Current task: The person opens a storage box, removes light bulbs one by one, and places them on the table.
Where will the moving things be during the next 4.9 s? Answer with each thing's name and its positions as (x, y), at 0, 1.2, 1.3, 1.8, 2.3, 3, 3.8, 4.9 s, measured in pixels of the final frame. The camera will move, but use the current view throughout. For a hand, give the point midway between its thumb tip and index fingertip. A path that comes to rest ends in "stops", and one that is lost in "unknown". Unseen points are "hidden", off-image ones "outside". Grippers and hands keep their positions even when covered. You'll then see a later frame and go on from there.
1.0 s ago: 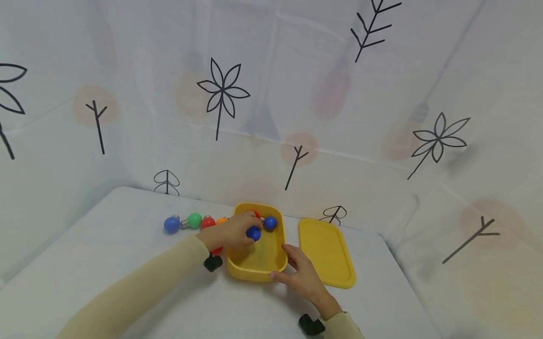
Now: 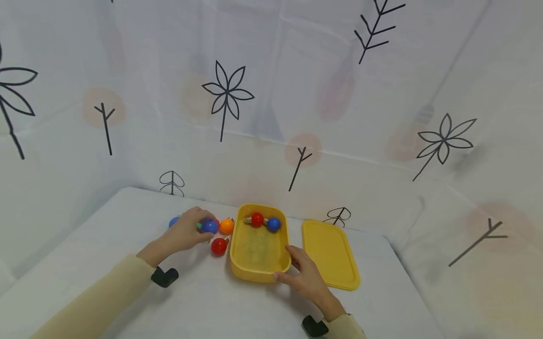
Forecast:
blue light bulb: (209, 227) (210, 238) (210, 239) (191, 242) stops
red light bulb: (256, 219) (256, 219) (256, 219) (256, 219) (256, 219) (256, 219) (258, 220) (262, 235)
left hand: (221, 229) (217, 239) (217, 238) (223, 230) (251, 226) (271, 225) (270, 224) (273, 239)

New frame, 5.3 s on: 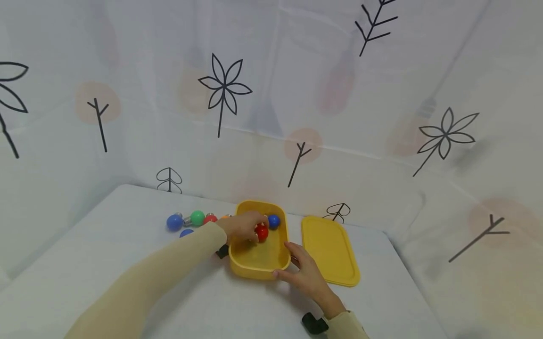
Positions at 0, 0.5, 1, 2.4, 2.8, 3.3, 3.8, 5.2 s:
red light bulb: (261, 232) (255, 219) (230, 221) (167, 236) stops
left hand: (272, 235) (264, 223) (240, 224) (176, 239) (177, 239) (177, 235) (208, 225) (286, 221)

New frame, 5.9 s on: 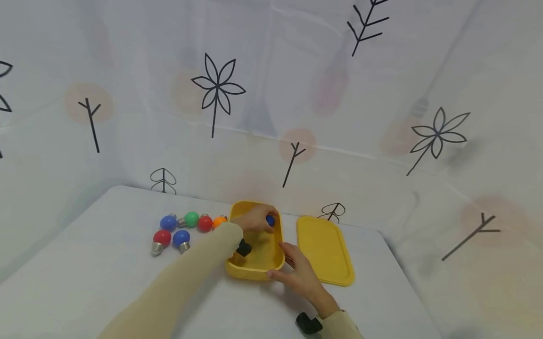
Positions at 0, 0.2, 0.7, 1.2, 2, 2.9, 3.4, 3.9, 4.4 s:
blue light bulb: (270, 220) (270, 221) (269, 228) (269, 228) (269, 218) (222, 225) (205, 241) (199, 249) (198, 253)
left hand: (284, 225) (283, 225) (279, 232) (279, 232) (280, 221) (234, 228) (217, 242) (211, 253) (209, 256)

